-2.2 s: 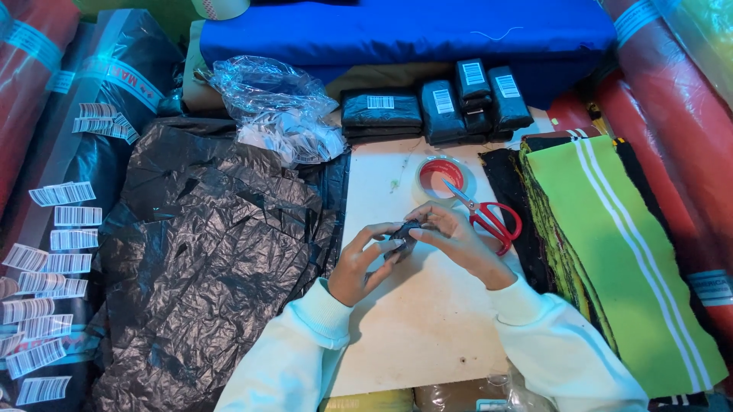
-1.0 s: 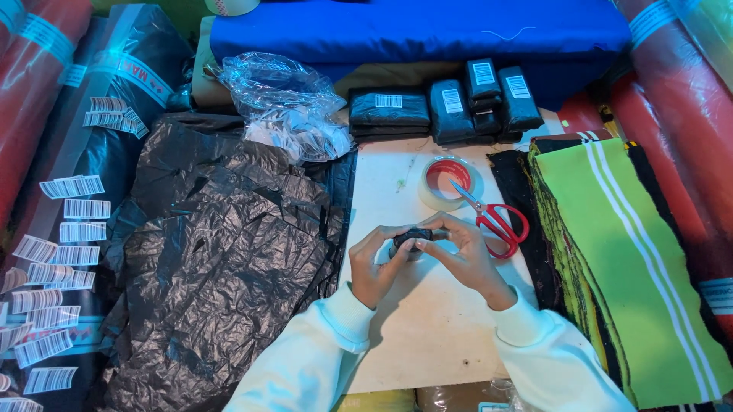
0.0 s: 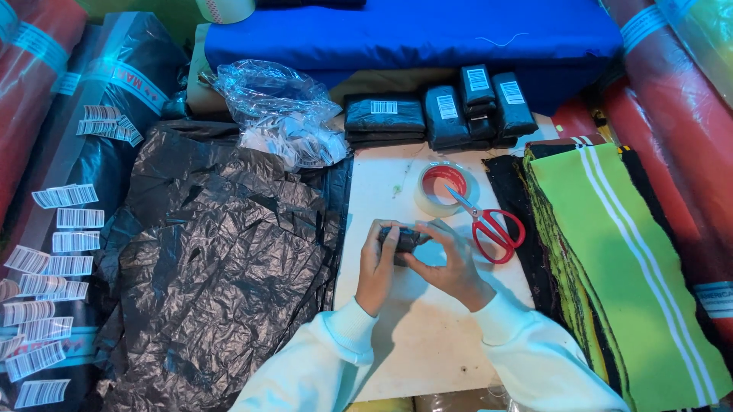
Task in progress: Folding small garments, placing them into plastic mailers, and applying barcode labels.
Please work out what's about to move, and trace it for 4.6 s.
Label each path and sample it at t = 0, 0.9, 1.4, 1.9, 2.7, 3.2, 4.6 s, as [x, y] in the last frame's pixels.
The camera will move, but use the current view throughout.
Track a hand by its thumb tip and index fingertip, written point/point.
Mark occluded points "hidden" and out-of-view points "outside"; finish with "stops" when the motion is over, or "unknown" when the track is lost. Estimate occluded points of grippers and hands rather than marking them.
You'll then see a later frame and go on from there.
small black plastic-wrapped package: [402, 244] [397, 235] [397, 233] [397, 234] [395, 230] [396, 222] [394, 231]
white barcode label: [48, 198] [48, 198] [48, 198] [48, 198] [48, 198] [48, 198] [85, 199]
white barcode label: [79, 193] [79, 193] [79, 193] [79, 193] [79, 193] [79, 193] [110, 189]
left hand: [392, 229]/[407, 229] [376, 220]/[402, 202] [375, 216]/[401, 200] [379, 233]/[379, 210] [386, 234]/[378, 204] [370, 225]/[366, 229] [92, 193]/[91, 196]
right hand: [404, 253]/[420, 224] [401, 243]/[409, 222] [398, 250]/[402, 210] [398, 240]/[396, 222] [407, 236]/[409, 214] [412, 228]/[411, 227] [406, 232]/[406, 221]

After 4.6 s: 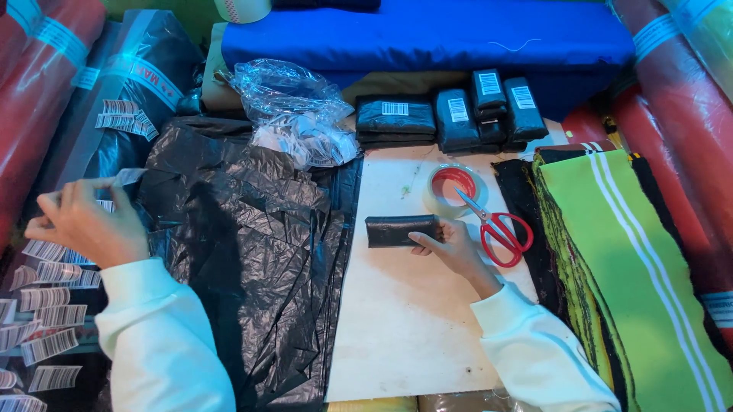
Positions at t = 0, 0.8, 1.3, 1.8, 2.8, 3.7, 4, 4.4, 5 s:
white barcode label: [105, 185] [395, 220] [403, 215] [404, 215] [408, 222] [423, 225] [419, 227] [356, 211] [122, 183]
white barcode label: [129, 176] [416, 226] [417, 225] [417, 222] [415, 223] [431, 225] [437, 220] [460, 215] [451, 216]
left hand: [111, 180]/[111, 183] [392, 213]/[392, 219] [395, 219]/[395, 210] [390, 216]/[395, 227] [404, 228]/[408, 234] [408, 234]/[408, 239] [403, 236]/[401, 244] [342, 212]/[340, 219] [110, 177]/[100, 184]
right hand: [414, 233]/[414, 222] [420, 233]/[424, 217] [423, 225]/[425, 223] [421, 227]/[422, 220] [413, 235]/[414, 223] [439, 219]/[431, 227] [451, 213]/[444, 224] [482, 205]/[473, 215] [468, 208]/[465, 209]

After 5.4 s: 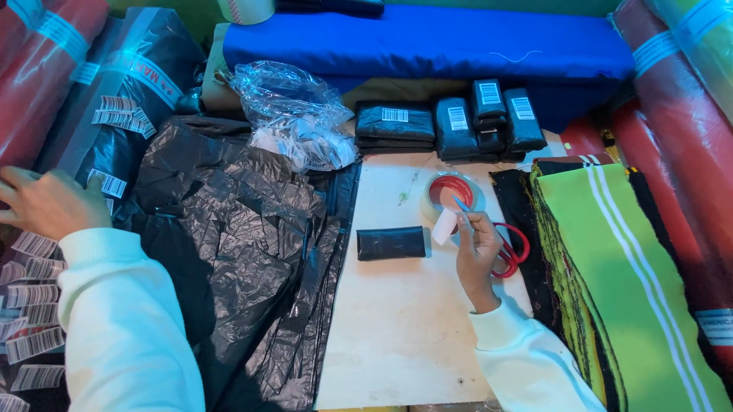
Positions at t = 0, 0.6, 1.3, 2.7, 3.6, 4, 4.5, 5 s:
small black plastic-wrapped package: [391, 243] [391, 243] [391, 243] [409, 251] stops
white barcode label: [444, 227] [436, 232] [419, 241] [413, 241] [412, 249] stops
left hand: [91, 177]/[51, 186] [330, 183]/[326, 180] [406, 242]/[408, 244] [396, 269]/[398, 233] [395, 270]/[397, 237] [394, 269]/[397, 237] [403, 254]/[394, 238] [400, 253]/[391, 239]
right hand: [460, 217]/[455, 218] [440, 222]/[435, 221] [431, 241]/[424, 220] [428, 238]/[420, 213] [421, 247]/[418, 214] [421, 249]/[418, 213] [420, 248]/[421, 212] [417, 251]/[415, 223]

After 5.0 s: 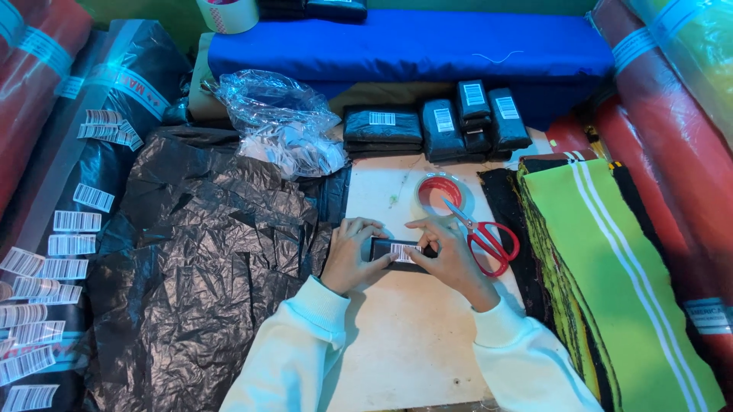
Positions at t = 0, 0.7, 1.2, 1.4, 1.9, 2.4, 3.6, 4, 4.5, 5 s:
small black plastic-wrapped package: [400, 254] [394, 244] [392, 244] [395, 245] [394, 246] [394, 246] [541, 132] [511, 118] [510, 112] [506, 107]
white barcode label: [403, 253] [400, 241] [400, 240] [400, 239] [403, 241] [397, 243] [547, 128] [516, 117] [515, 110] [512, 102]
left hand: [393, 256]/[384, 242] [388, 245]/[379, 232] [401, 257]/[410, 229] [401, 257]/[403, 225] [396, 258]/[392, 217] [394, 262]/[369, 217] [406, 276]/[379, 217] [403, 273]/[382, 219] stops
right hand: [410, 253]/[407, 226] [394, 270]/[389, 226] [395, 278]/[403, 231] [395, 277]/[404, 230] [398, 281]/[393, 232] [399, 279]/[407, 236] [537, 135]/[559, 133] [496, 131]/[523, 127] [501, 135]/[514, 109] [488, 138]/[525, 95]

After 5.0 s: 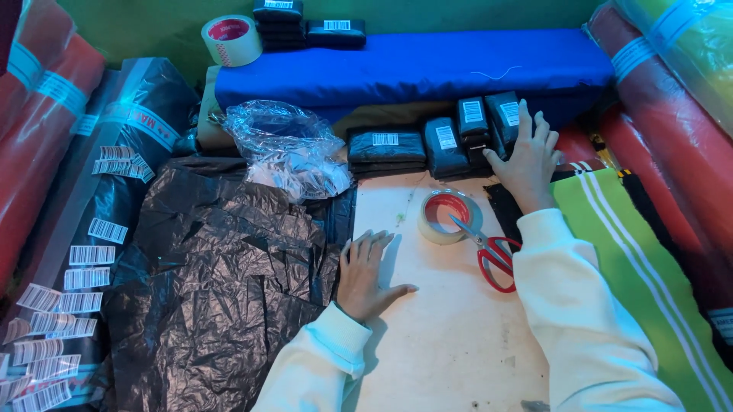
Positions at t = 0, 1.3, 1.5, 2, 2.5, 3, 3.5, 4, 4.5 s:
black plastic sheet: hidden hidden hidden hidden hidden [258, 301] [267, 310] [407, 342] [412, 343]
black plastic sheet: hidden hidden hidden hidden hidden [241, 267] [251, 272] [344, 302] [354, 251]
left hand: [414, 288]/[392, 237] [318, 304]/[290, 271] [337, 298]/[308, 265] [300, 294]/[250, 260] [193, 258]/[176, 240] [272, 264]/[260, 245] [250, 236]/[252, 198] [432, 322]/[439, 289] [328, 253]/[311, 239]
right hand: [490, 150]/[524, 106] [460, 241]/[455, 224] [459, 240]/[453, 224] [461, 242]/[456, 226] [460, 243]/[455, 227] [459, 243]/[455, 228] [456, 242]/[457, 219] [428, 275]/[436, 271] [433, 300]/[420, 263]

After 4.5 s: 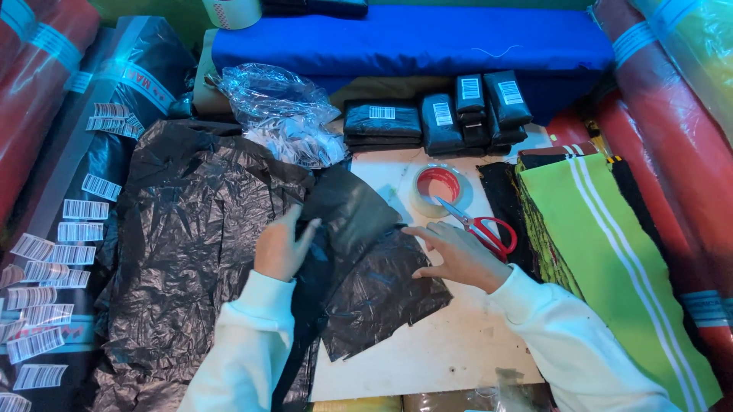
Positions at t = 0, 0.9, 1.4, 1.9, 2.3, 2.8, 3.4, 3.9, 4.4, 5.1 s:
black plastic sheet: [384, 292] [396, 300] [408, 303] stops
black plastic sheet: [341, 220] [253, 239] stops
bunch of lime green striped fabric pieces: [610, 270] [610, 270] [632, 254] [646, 227] [688, 234] [723, 231] [700, 224] [643, 263] [622, 266] [622, 266]
black fabric piece with white stripes: hidden hidden [599, 253] [599, 253] [599, 253] [607, 270] [598, 298] [430, 311] [411, 307] [391, 300]
left hand: [317, 224]/[302, 210] [348, 279]/[334, 235] [378, 306]/[374, 261] [519, 283]/[532, 262] [610, 357]/[631, 313] [593, 377]/[610, 382] [543, 276]/[548, 305] [354, 258]/[350, 284] [333, 272]/[324, 265] [304, 269]/[293, 246]
right hand: [417, 273]/[407, 237] [408, 289]/[400, 264] [566, 189]/[576, 192] [661, 203]/[649, 189] [720, 213]/[702, 200] outside [721, 197]/[698, 174] [537, 181]/[543, 174] [545, 195]/[561, 174] [476, 285]/[477, 275]

